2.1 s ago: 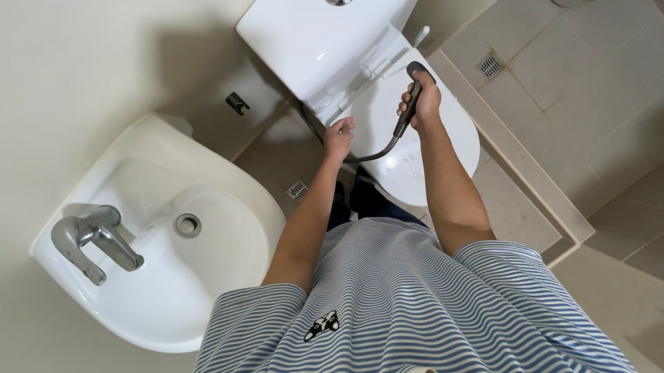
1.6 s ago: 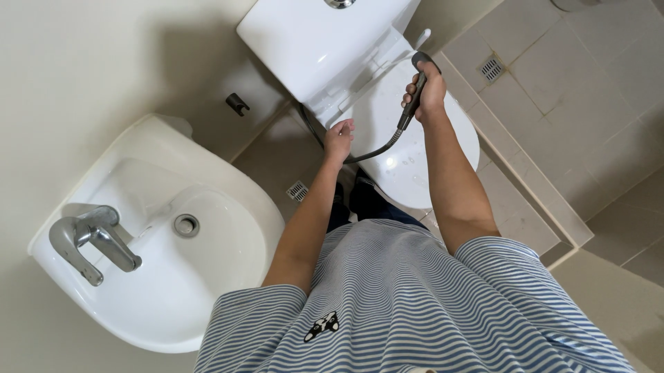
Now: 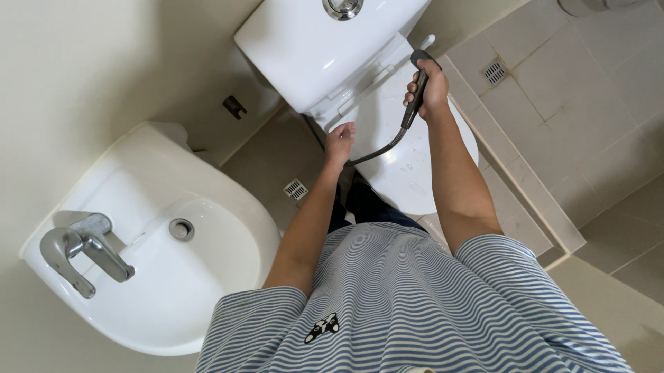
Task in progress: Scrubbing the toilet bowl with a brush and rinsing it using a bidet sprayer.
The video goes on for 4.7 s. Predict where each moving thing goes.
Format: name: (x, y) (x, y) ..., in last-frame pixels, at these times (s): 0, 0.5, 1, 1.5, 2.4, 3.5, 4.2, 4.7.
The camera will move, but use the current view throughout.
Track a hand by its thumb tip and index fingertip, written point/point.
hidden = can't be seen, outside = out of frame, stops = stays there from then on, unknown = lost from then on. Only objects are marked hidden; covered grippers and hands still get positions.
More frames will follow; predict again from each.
dark gray handheld bidet sprayer: (419, 87) (416, 87) (423, 84) (416, 99) (414, 96) (391, 135) (447, 175) (488, 197)
left hand: (348, 126)/(354, 123) (347, 128)/(352, 125) (347, 128)/(352, 125) (347, 129)/(352, 126) (346, 131)/(351, 128) (336, 132)/(336, 127) (368, 152)/(370, 146) (396, 161)/(397, 156)
right hand: (420, 61)/(418, 78) (415, 58)/(415, 74) (424, 56)/(422, 72) (415, 73)/(415, 89) (413, 70)/(412, 85) (394, 111)/(392, 125) (460, 156)/(452, 167) (504, 178)/(495, 188)

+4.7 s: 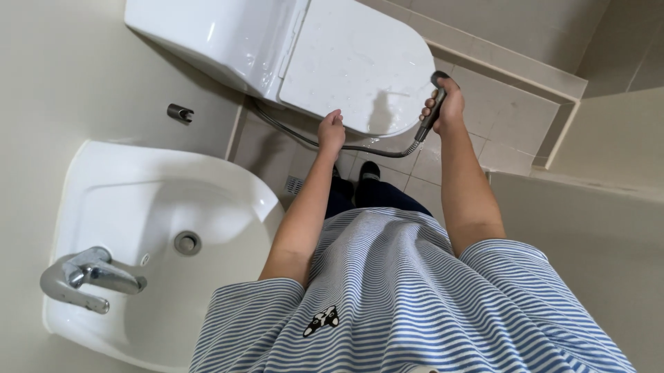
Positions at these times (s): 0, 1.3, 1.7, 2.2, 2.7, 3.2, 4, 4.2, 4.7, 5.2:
dark gray handheld bidet sprayer: (437, 106) outside outside outside (401, 1) (393, 24) (395, 19) (396, 6) outside (355, 17)
left hand: (340, 115)/(341, 110) (354, 77)/(351, 70) (346, 74)/(343, 70) (343, 73)/(341, 67) (346, 73)/(343, 69) (346, 76)/(343, 70) (345, 75)/(341, 71) (345, 75)/(341, 71) (344, 73)/(340, 69) (307, 21)/(304, 12)
right hand: (443, 79)/(439, 93) outside outside outside outside (378, 4)/(385, 19) outside/(390, 12) outside outside outside/(344, 11)

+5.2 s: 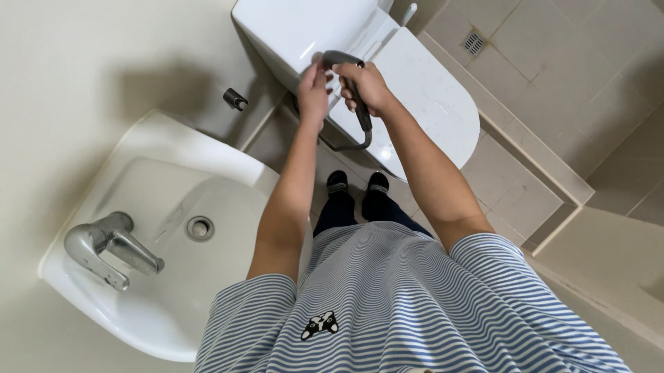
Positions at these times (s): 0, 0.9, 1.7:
dark gray handheld bidet sprayer: (354, 89) (305, 96) (257, 83)
left hand: (321, 69)/(323, 60) (287, 101)/(288, 95) (232, 88)/(230, 79)
right hand: (339, 64)/(346, 81) (293, 99)/(303, 97) (248, 93)/(254, 80)

